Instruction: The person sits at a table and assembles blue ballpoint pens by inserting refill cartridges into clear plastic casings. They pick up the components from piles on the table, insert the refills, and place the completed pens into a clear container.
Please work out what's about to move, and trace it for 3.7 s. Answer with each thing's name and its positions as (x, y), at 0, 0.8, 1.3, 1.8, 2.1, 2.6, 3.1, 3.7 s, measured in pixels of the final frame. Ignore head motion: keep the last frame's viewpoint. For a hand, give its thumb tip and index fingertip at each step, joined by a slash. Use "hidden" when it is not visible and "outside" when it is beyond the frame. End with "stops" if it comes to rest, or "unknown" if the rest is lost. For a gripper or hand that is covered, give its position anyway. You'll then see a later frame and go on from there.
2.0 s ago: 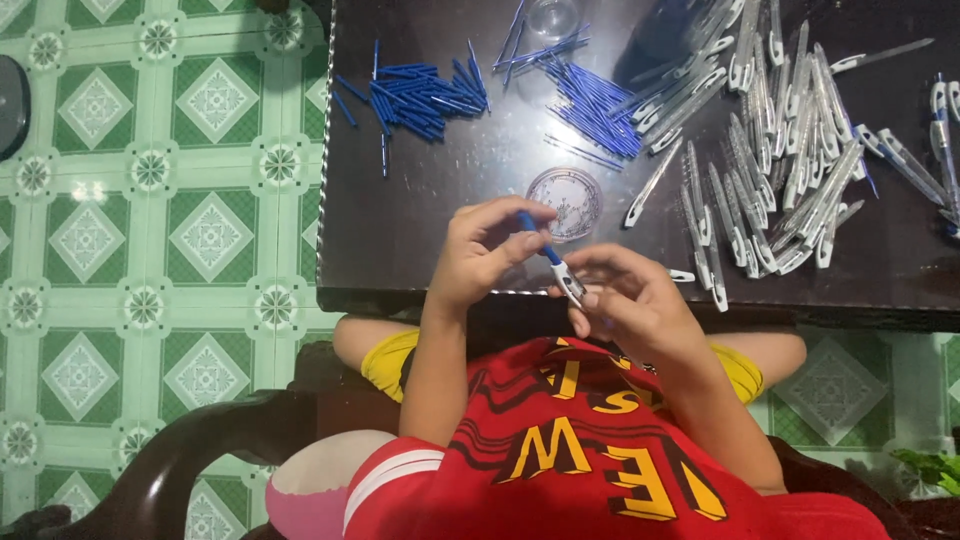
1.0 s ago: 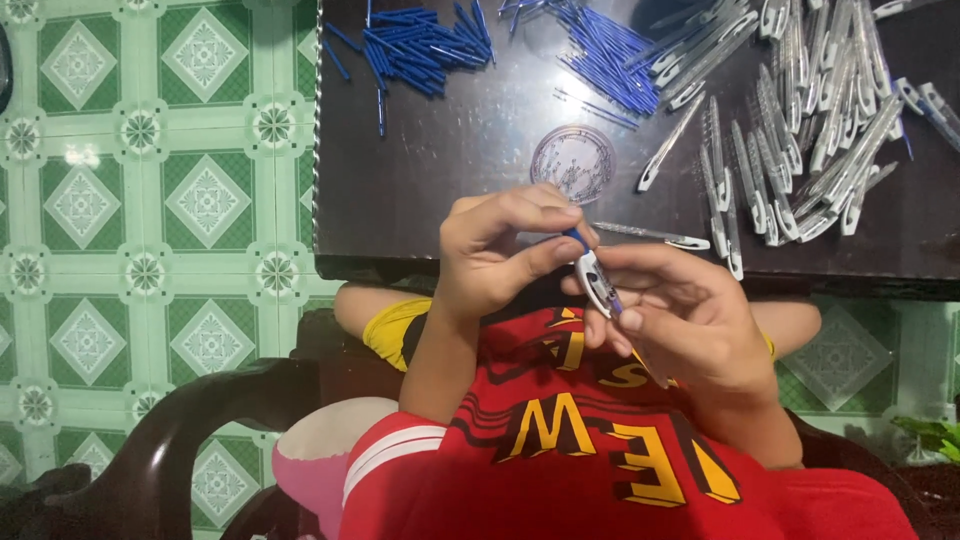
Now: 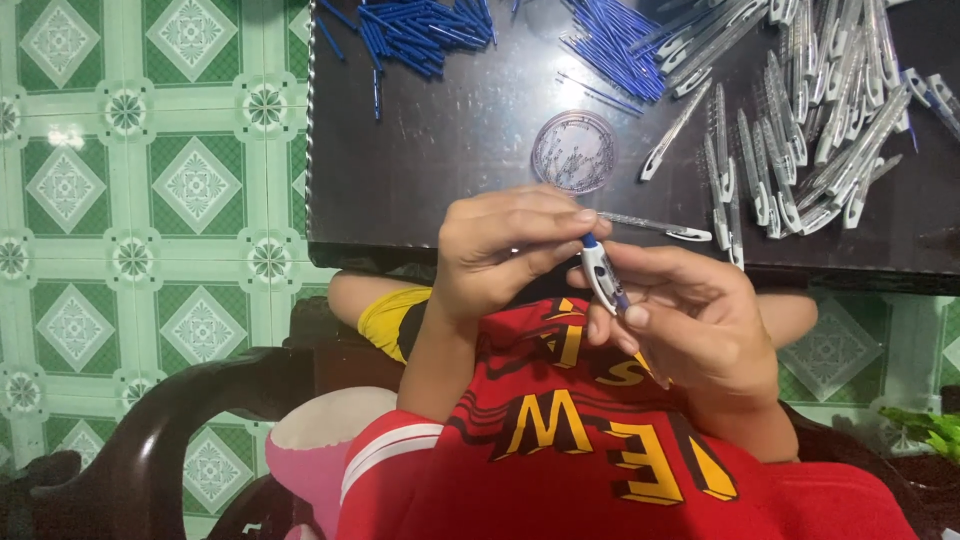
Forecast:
clear pen with white clip and blue plunger: (618, 307) (617, 307) (617, 308) (621, 304) (634, 292) (605, 183) (731, 233) (716, 265)
left hand: (582, 244)/(591, 225) (579, 256)/(589, 234) (578, 261)/(591, 235) (586, 264)/(599, 235) (604, 252)/(616, 230) (515, 169)/(510, 156) (596, 260)/(580, 232) (587, 290)/(573, 261)
right hand: (631, 317)/(611, 249) (630, 323)/(610, 253) (632, 322)/(614, 257) (636, 320)/(618, 253) (648, 309)/(630, 240) (683, 213)/(661, 176) (792, 208)/(858, 140) (852, 202)/(822, 209)

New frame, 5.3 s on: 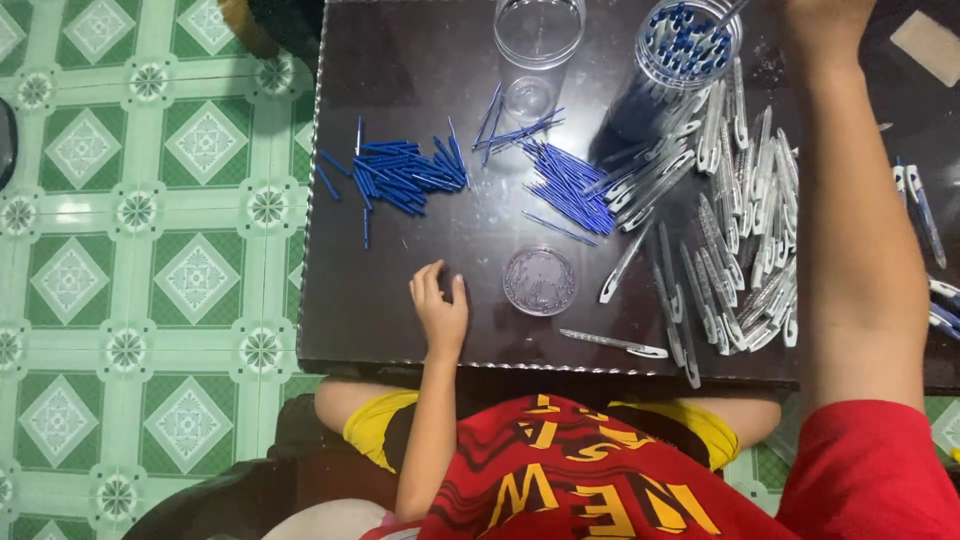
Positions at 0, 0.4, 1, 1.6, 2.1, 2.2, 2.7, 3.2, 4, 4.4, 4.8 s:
clear pen casing with white clip: hidden hidden hidden hidden (719, 223) (713, 217) (706, 293) (599, 292) (578, 298) (541, 324) (510, 334)
left hand: (457, 276)/(442, 260) (457, 274)/(446, 260) (458, 278)/(450, 265) (456, 276)/(453, 267) (538, 294)/(531, 283) (547, 290)/(538, 280) (547, 283)/(548, 281) (525, 279)/(527, 264) (517, 281)/(518, 271) (493, 286)/(493, 277) (457, 293)/(458, 274)

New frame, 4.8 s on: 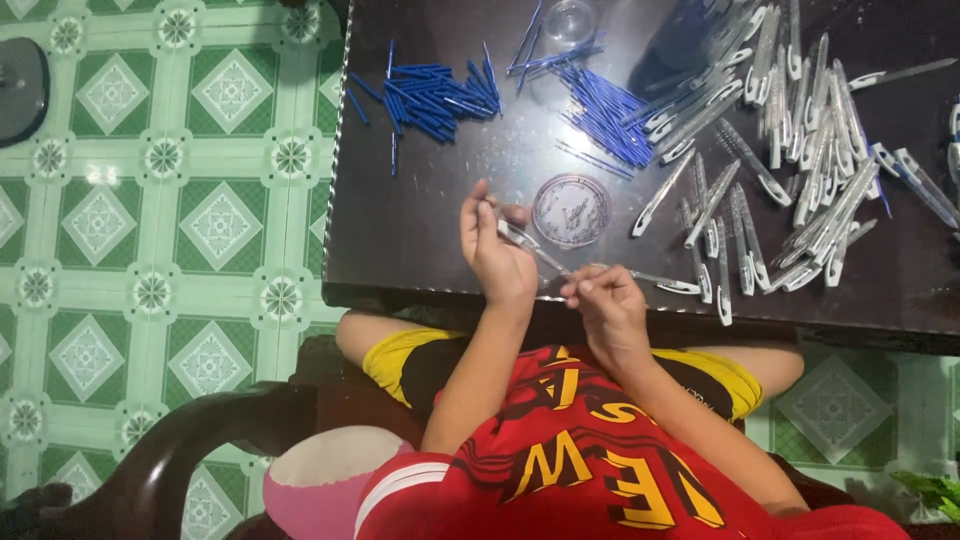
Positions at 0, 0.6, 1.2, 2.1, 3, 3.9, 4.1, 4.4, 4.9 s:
clear pen casing with white clip: (534, 251) (536, 269) (547, 356) hidden hidden (427, 368) (421, 367) (415, 364) hidden
thin blue ink refill: hidden (600, 157) (581, 143) (662, 342) (642, 296) (377, 278) (371, 278) (380, 275) (467, 258)
blue plastic pen plunger tube: (394, 153) (394, 153) (394, 153) (394, 153) (394, 153) (394, 153) (386, 182) (412, 202) (560, 231)
left hand: (483, 203)/(485, 185) (507, 224)/(514, 212) (537, 275)/(551, 267) (574, 313)/(556, 291) (590, 309)/(593, 288) (399, 311)/(398, 305) (393, 309)/(392, 303) (395, 305)/(394, 299) (446, 291)/(454, 283)
right hand: (581, 279)/(593, 283) (559, 312)/(573, 291) (590, 145)/(598, 141) (627, 335)/(621, 317) (592, 308)/(584, 259) (405, 175)/(386, 170) (392, 192)/(372, 189) (399, 210)/(398, 204) (527, 239)/(511, 224)

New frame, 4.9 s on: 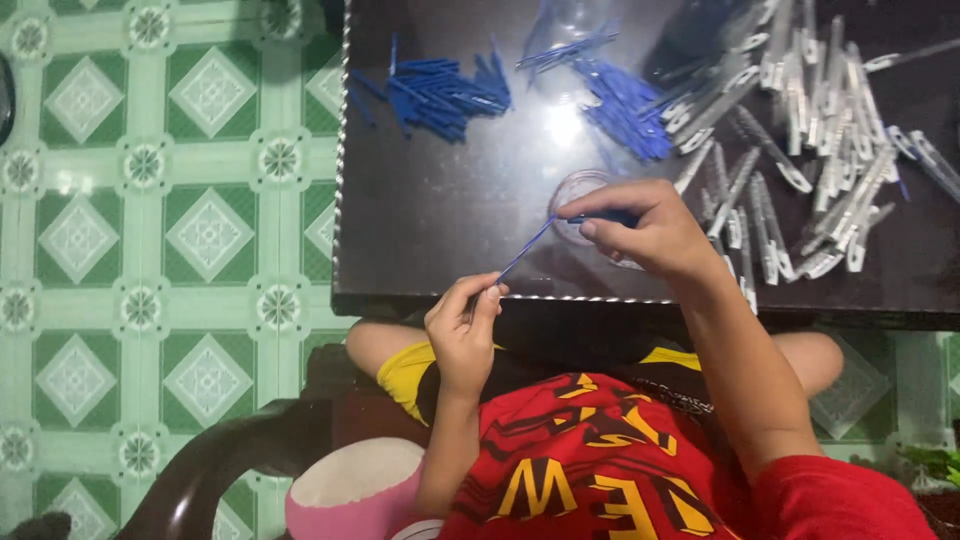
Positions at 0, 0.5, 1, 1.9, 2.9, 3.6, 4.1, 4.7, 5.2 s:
clear pen casing with white clip: hidden hidden hidden (577, 324) (619, 340) (625, 342) (679, 329) (711, 388) (725, 388)
thin blue ink refill: (525, 251) (598, 272) (629, 296) (627, 291) (655, 316) hidden hidden hidden hidden
blue plastic pen plunger tube: (603, 218) (667, 243) (680, 291) (706, 233) (746, 236) (685, 296) (760, 296) (825, 324) (857, 319)
left hand: (493, 285)/(500, 277) (552, 292)/(568, 288) (576, 308)/(597, 307) (592, 332)/(605, 276) (620, 351)/(630, 313) (621, 356)/(638, 343) (674, 341)/(692, 318) (695, 412)/(737, 357) (704, 415)/(745, 363)
right hand: (582, 227)/(563, 212) (679, 239)/(650, 238) (691, 271)/(648, 247) (683, 278)/(670, 257) (682, 283)/(661, 302) (643, 337)/(606, 316) (809, 303)/(796, 267) (862, 321)/(892, 299) (919, 318)/(944, 299)

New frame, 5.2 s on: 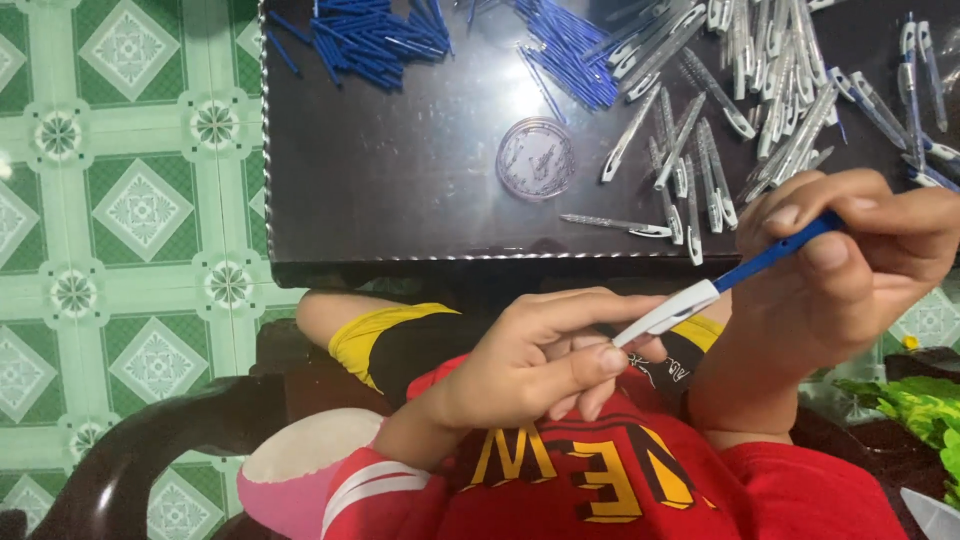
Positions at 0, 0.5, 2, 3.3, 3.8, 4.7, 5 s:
clear pen casing with white clip: (642, 327) (651, 346) (642, 306) hidden hidden hidden hidden
blue plastic pen plunger tube: (774, 252) (775, 287) (715, 264) hidden hidden hidden hidden
left hand: (621, 355)/(662, 300) (629, 373)/(671, 321) (618, 336)/(650, 287) (455, 157)/(441, 147) (454, 157)/(440, 145) (449, 152)/(437, 141) (449, 151)/(436, 141)
right hand: (824, 242)/(849, 222) (814, 280)/(840, 263) (708, 282)/(753, 249) outside outside (690, 89)/(700, 81) (735, 48)/(744, 39)

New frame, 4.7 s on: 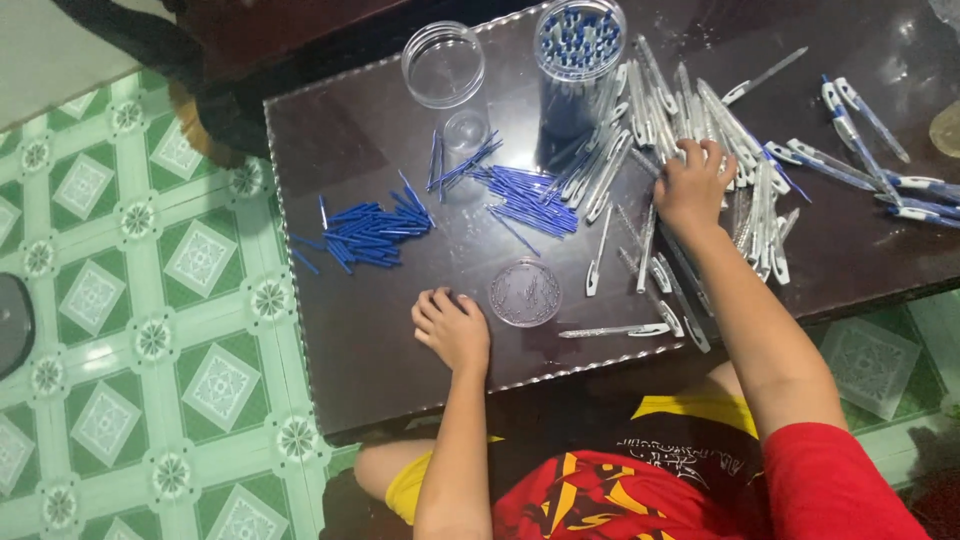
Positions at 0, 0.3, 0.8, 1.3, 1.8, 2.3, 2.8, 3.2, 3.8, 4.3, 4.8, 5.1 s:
clear pen casing with white clip: hidden (693, 153) (675, 230) (540, 271) (518, 282) (527, 286) (535, 254) (537, 249) (533, 250) (520, 261) (519, 263) (511, 256)
left hand: (459, 301)/(447, 294) (459, 300)/(446, 294) (460, 295)/(447, 291) (459, 295)/(447, 291) (457, 294)/(446, 290) (459, 296)/(448, 294) (471, 291)/(464, 287) (519, 283)/(521, 261) (505, 274)/(510, 275) (486, 264)/(500, 290) (489, 269)/(480, 298) (471, 281)/(478, 287)
right hand: (663, 183)/(669, 175) (686, 149)/(692, 141) (651, 225)/(652, 209) (539, 280)/(521, 266) (526, 291)/(513, 281) (532, 294)/(520, 283) (525, 278)/(526, 273) (522, 278)/(522, 271) (515, 273)/(510, 263) (501, 293)/(504, 282) (493, 281)/(511, 280) (511, 275)/(512, 257)

